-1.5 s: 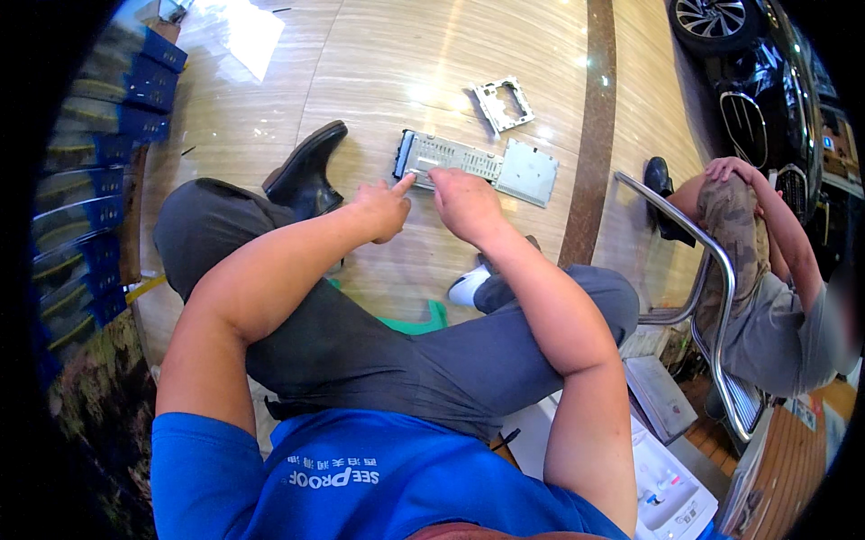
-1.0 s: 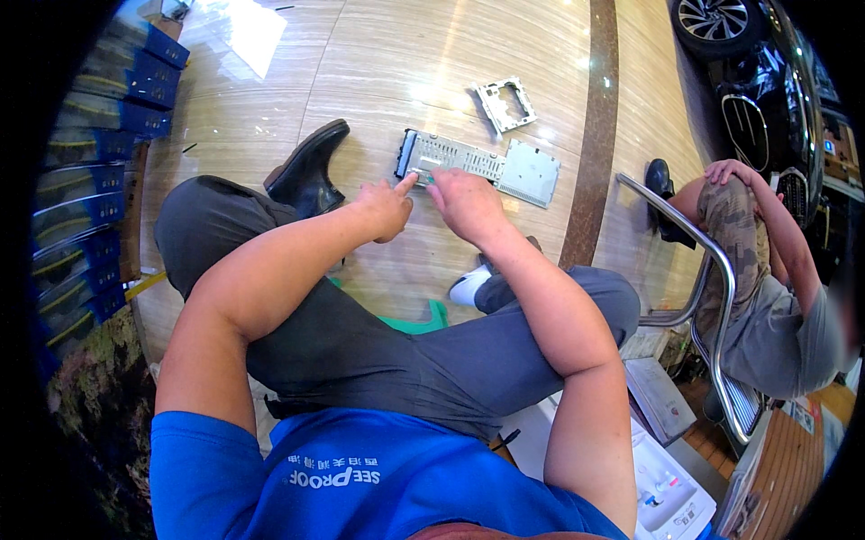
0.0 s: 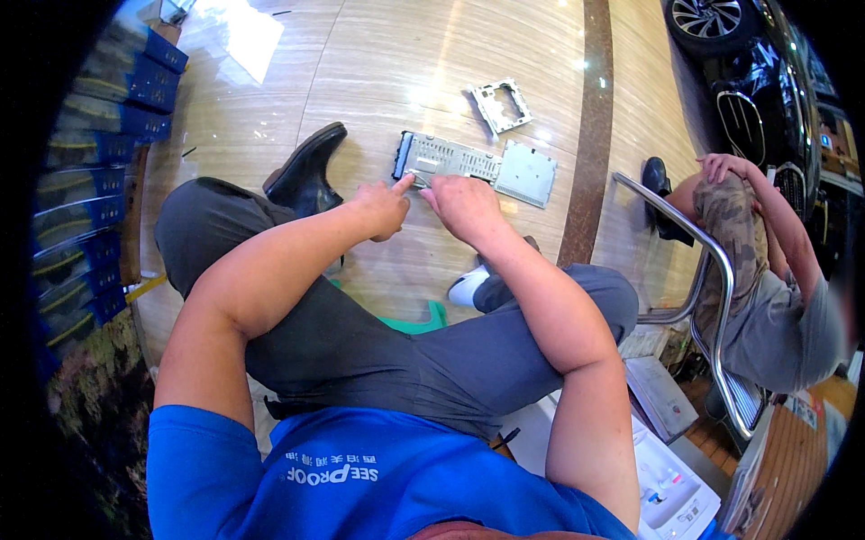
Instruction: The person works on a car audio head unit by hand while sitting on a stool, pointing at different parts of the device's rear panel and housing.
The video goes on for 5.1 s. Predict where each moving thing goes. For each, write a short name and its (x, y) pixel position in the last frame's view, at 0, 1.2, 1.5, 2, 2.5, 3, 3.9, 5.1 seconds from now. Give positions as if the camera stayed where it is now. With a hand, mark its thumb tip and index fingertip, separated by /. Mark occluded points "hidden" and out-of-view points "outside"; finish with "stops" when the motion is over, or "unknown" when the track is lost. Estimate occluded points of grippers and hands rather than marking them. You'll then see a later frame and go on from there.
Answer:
right hand: (425, 195)/(441, 194) (438, 190)/(442, 185) (439, 182)/(446, 181) (443, 185)/(440, 180) (445, 186)/(440, 181) (439, 191)/(438, 184) (444, 185)/(442, 180) (447, 186)/(438, 179)

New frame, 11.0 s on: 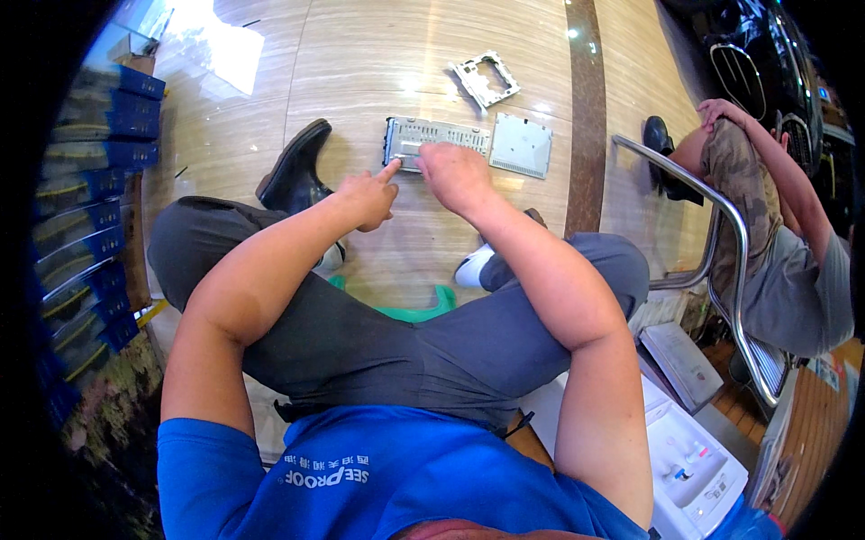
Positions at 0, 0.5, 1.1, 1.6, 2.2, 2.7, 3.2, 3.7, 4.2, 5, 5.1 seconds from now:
right hand: (429, 163)/(431, 162) (431, 161)/(429, 158) (431, 163)/(431, 163) (428, 159)/(427, 157) (419, 166)/(419, 164) (413, 171)/(415, 169) (399, 170)/(402, 165) (394, 166)/(394, 161) (416, 171)/(416, 171) (432, 159)/(431, 157) (432, 160)/(430, 158)

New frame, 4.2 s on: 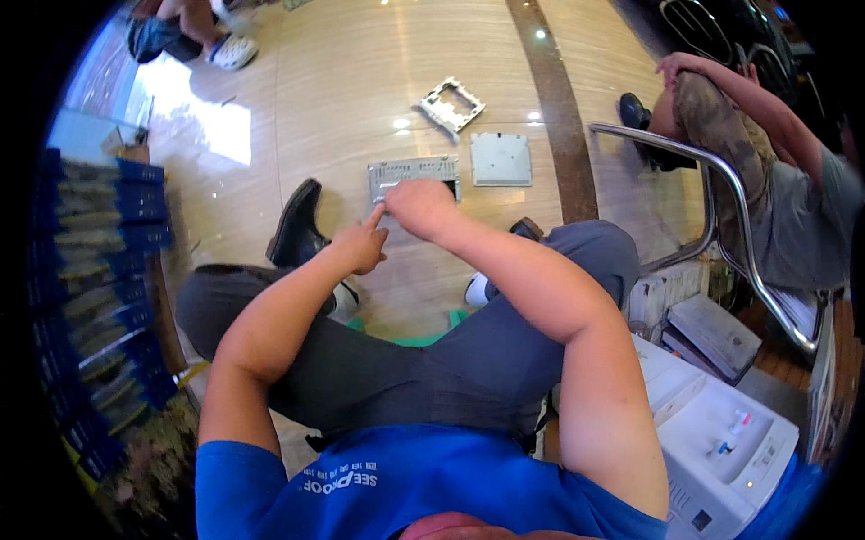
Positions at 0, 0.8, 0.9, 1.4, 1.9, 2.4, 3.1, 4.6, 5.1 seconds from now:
right hand: (398, 211)/(400, 211) (410, 197)/(409, 195) (409, 198)/(408, 196) (405, 199)/(404, 199) (406, 200)/(404, 199) (402, 207)/(400, 204) (405, 201)/(405, 199) (406, 200)/(404, 198) (402, 210)/(405, 208)

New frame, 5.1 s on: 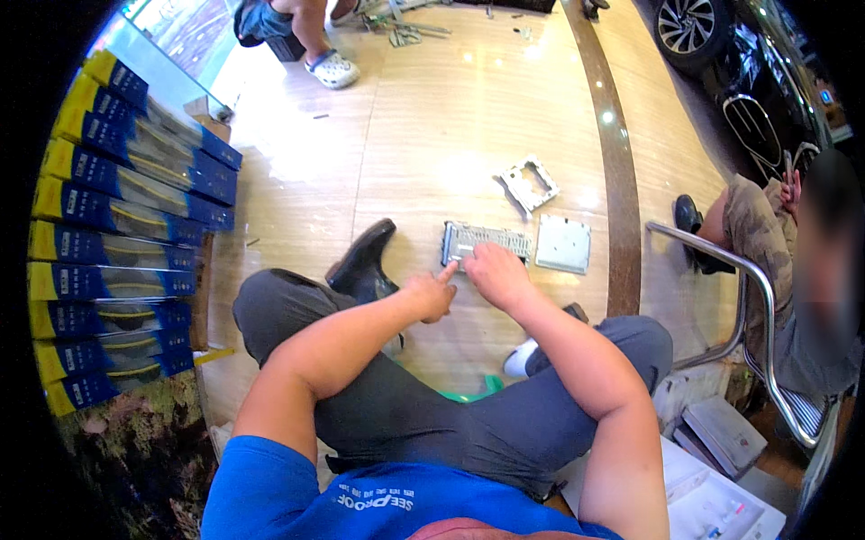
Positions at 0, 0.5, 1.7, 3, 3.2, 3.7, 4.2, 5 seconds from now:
right hand: (473, 270)/(476, 269) (474, 270)/(475, 268) (475, 272)/(480, 274) (484, 264)/(485, 265) stops

